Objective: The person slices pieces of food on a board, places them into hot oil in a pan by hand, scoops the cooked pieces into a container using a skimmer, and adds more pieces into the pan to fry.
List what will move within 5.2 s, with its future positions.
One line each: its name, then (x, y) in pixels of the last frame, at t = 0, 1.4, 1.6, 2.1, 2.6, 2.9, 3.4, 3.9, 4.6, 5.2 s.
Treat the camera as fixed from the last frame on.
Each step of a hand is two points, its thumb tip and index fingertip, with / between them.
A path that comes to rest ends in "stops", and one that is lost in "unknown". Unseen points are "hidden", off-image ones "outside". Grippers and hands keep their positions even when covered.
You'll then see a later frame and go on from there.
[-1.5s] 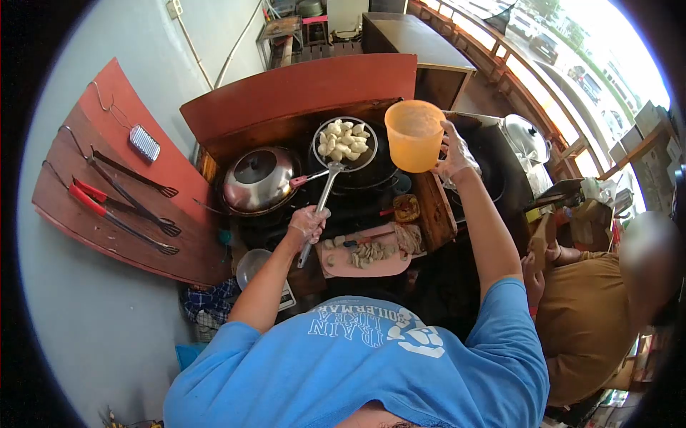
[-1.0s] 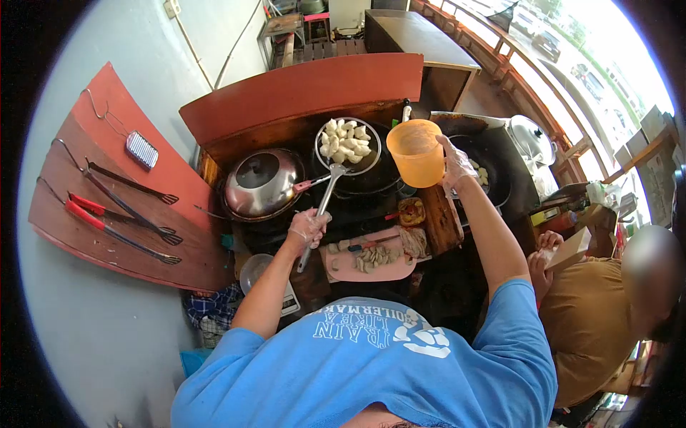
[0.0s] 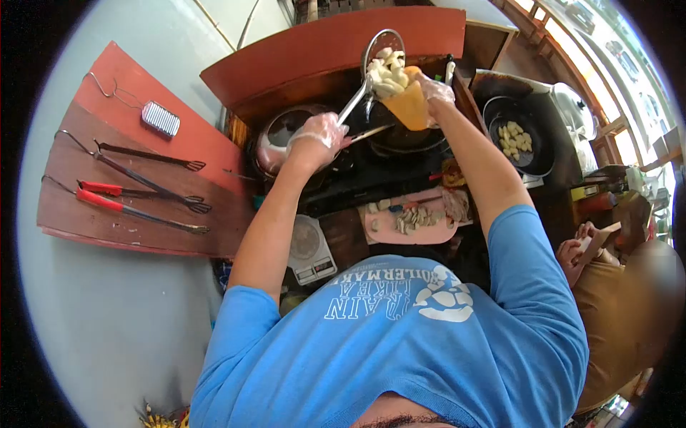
metal mesh skimmer: (366, 86) (397, 133) (411, 136) (409, 131) (419, 107) (465, 114) (491, 106) (511, 111) (533, 136) (534, 133)
orange plastic jug: (407, 101) (475, 190) (467, 196) (470, 185) (485, 173) (501, 160) (526, 160) (577, 203) (591, 233) (589, 228)
heap of pale fried pieces: (387, 74) (469, 187) (458, 192) (462, 180) (481, 166) (498, 153) (520, 151) (572, 198) (589, 232) (587, 228)
left hand: (346, 127)/(334, 128) (372, 168)/(372, 150) (381, 172)/(382, 153) (389, 164)/(390, 154) (393, 153)/(391, 135) (416, 166)/(418, 139) (460, 152)/(455, 132) (495, 127)/(491, 127) (520, 143)/(517, 140) (518, 136)/(510, 132)
right hand: (413, 72)/(431, 90) (499, 186)/(489, 185) (484, 191)/(478, 191) (488, 181)/(483, 180) (510, 169)/(501, 168) (526, 157)/(517, 158) (548, 160)/(535, 161) (592, 219)/(578, 214) (604, 252)/(592, 246) (601, 250)/(593, 237)

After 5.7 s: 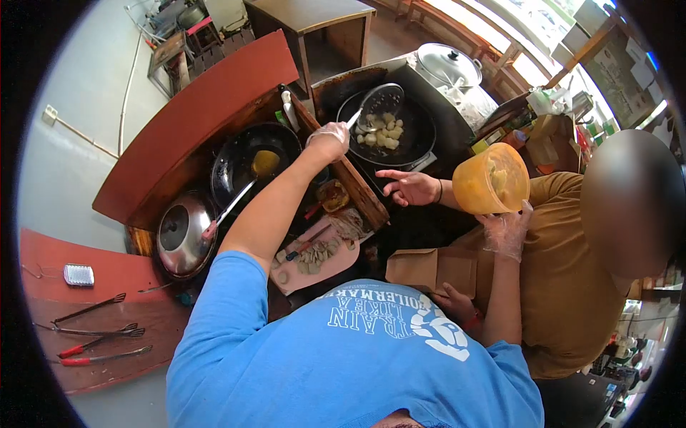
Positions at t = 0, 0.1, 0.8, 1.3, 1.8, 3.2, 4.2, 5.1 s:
metal mesh skimmer: (361, 110) (353, 105) (364, 137) (387, 146) (398, 141) (358, 137) (224, 175) (352, 117)
orange plastic jug: (491, 182) (490, 180) (514, 200) (536, 220) (551, 229) (553, 203) stops
heap of pale fried pieces: (497, 180) (496, 178) (520, 200) (541, 215) (557, 225) hidden hidden hidden
batch of round pale dumpling pieces: (382, 132) (382, 132) (382, 132) (409, 127) (408, 126) (366, 113) (265, 170) (268, 161)
left hand: (340, 133)/(339, 131) (338, 127)/(337, 126) (356, 163)/(354, 170) (386, 160)/(381, 164) (399, 161)/(397, 165) (352, 180)/(343, 165) (229, 218)/(221, 211) (344, 147)/(338, 140)
right hand: (523, 202)/(502, 184) (506, 218)/(481, 203) (472, 250)/(465, 242) (470, 262)/(469, 256) (497, 245)/(497, 239) (482, 180)/(476, 177) (420, 200)/(418, 194) (415, 208)/(423, 202)

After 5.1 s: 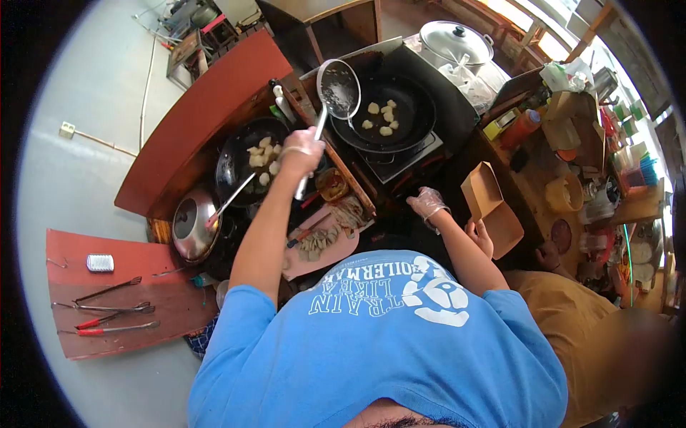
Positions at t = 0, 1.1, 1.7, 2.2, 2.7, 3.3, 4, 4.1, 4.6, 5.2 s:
metal mesh skimmer: (326, 107) (339, 112) (383, 130) (363, 118) (378, 116) (357, 126) (382, 127) (383, 131) (385, 132) (389, 132)
left hand: (319, 138)/(316, 132) (326, 136)/(322, 135) (389, 144)/(384, 145) (373, 137)/(371, 140) (377, 135)/(367, 126) (351, 147)/(345, 132) (389, 148)/(379, 138) (391, 151)/(381, 142) (401, 157)/(387, 145) (402, 154)/(390, 148)
right hand: (410, 197)/(421, 190) (419, 214)/(424, 218) (434, 224)/(434, 224) (430, 223)/(433, 225) (423, 224)/(427, 225) (419, 225)/(423, 224) (443, 204)/(441, 208) (432, 181)/(428, 188) (419, 169)/(414, 170) (418, 170)/(416, 174)

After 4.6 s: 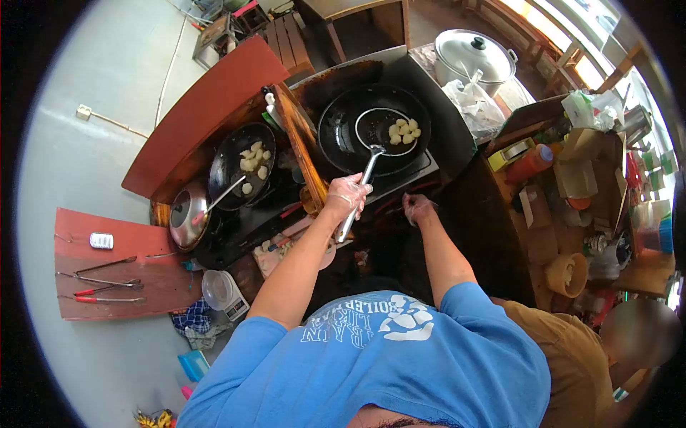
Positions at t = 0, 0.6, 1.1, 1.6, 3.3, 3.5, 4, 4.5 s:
metal mesh skimmer: (376, 150) (380, 150) (265, 155) (213, 184) (239, 173) stops
left hand: (372, 186)/(364, 170) (372, 184)/(366, 173) (252, 221)/(246, 202) (201, 236)/(198, 226) (284, 259)/(271, 244) (290, 257)/(275, 242) (282, 250)/(280, 245) (261, 254)/(259, 250)
right hand: (411, 191)/(406, 192) (407, 194)/(405, 198) (426, 226)/(423, 230) (319, 276)/(330, 283) (308, 255)/(318, 254) (297, 253)/(313, 242) (296, 246)/(309, 231) (290, 258)/(304, 243)

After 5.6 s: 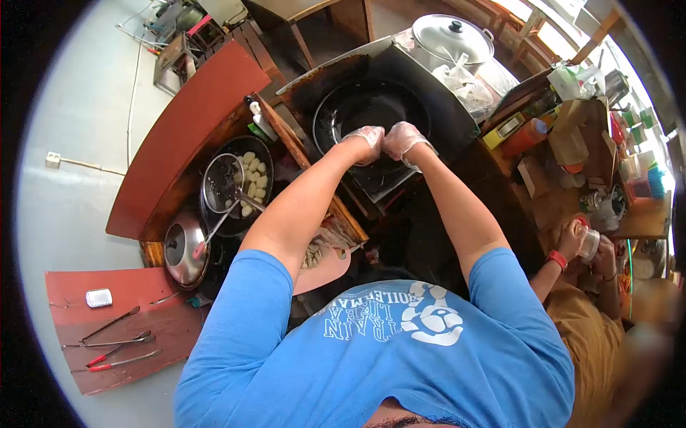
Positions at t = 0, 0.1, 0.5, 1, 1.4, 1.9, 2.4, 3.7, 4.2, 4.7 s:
handful of raw food slices: (371, 144) (368, 146) (369, 145) (374, 121) (377, 128) (376, 116) (379, 116) (369, 133) hidden hidden
left hand: (377, 147)/(377, 142) (371, 151)/(370, 148) (343, 155)/(349, 153) (378, 106)/(381, 101) (379, 120)/(387, 115) (383, 96)/(382, 100) (385, 99)/(376, 100) (336, 122)/(336, 121) (204, 316)/(198, 305) (371, 382)/(364, 387)
right hand: (383, 140)/(392, 146) (382, 140)/(390, 143) (386, 140)/(394, 138) (379, 96)/(373, 109) (380, 117)/(379, 121) (378, 105)/(377, 103) (380, 105)/(383, 108) (411, 118)/(419, 118) (304, 242)/(313, 238) (282, 389)/(294, 383)

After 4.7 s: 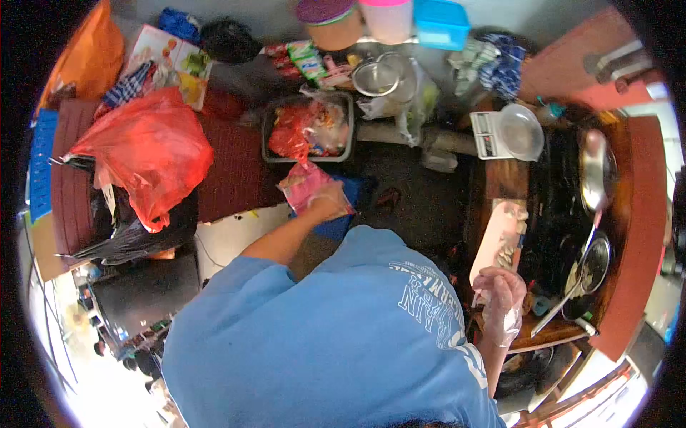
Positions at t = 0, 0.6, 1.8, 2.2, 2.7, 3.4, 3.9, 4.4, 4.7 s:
pink plastic bag of fries: (307, 186) (319, 199) (320, 203) (320, 202) (313, 196) (311, 192) (314, 196) (314, 196) hidden
handful of raw french fries: hidden hidden hidden hidden hidden (292, 200) (286, 192) (385, 139) (576, 222)
left hand: (342, 200)/(339, 184) (303, 179)/(302, 178) (327, 202)/(326, 199) (330, 206)/(329, 204) (316, 191)/(315, 192) (307, 190)/(307, 186) (289, 189)/(284, 186) (393, 140)/(396, 134) (579, 225)/(583, 218)
right hand: (501, 275)/(485, 271) (427, 213)/(425, 219) (437, 229)/(434, 235) (436, 230)/(435, 236) (434, 229)/(434, 233) (438, 234)/(435, 235) (441, 236)/(440, 237) (476, 275)/(476, 268) (492, 344)/(492, 330)

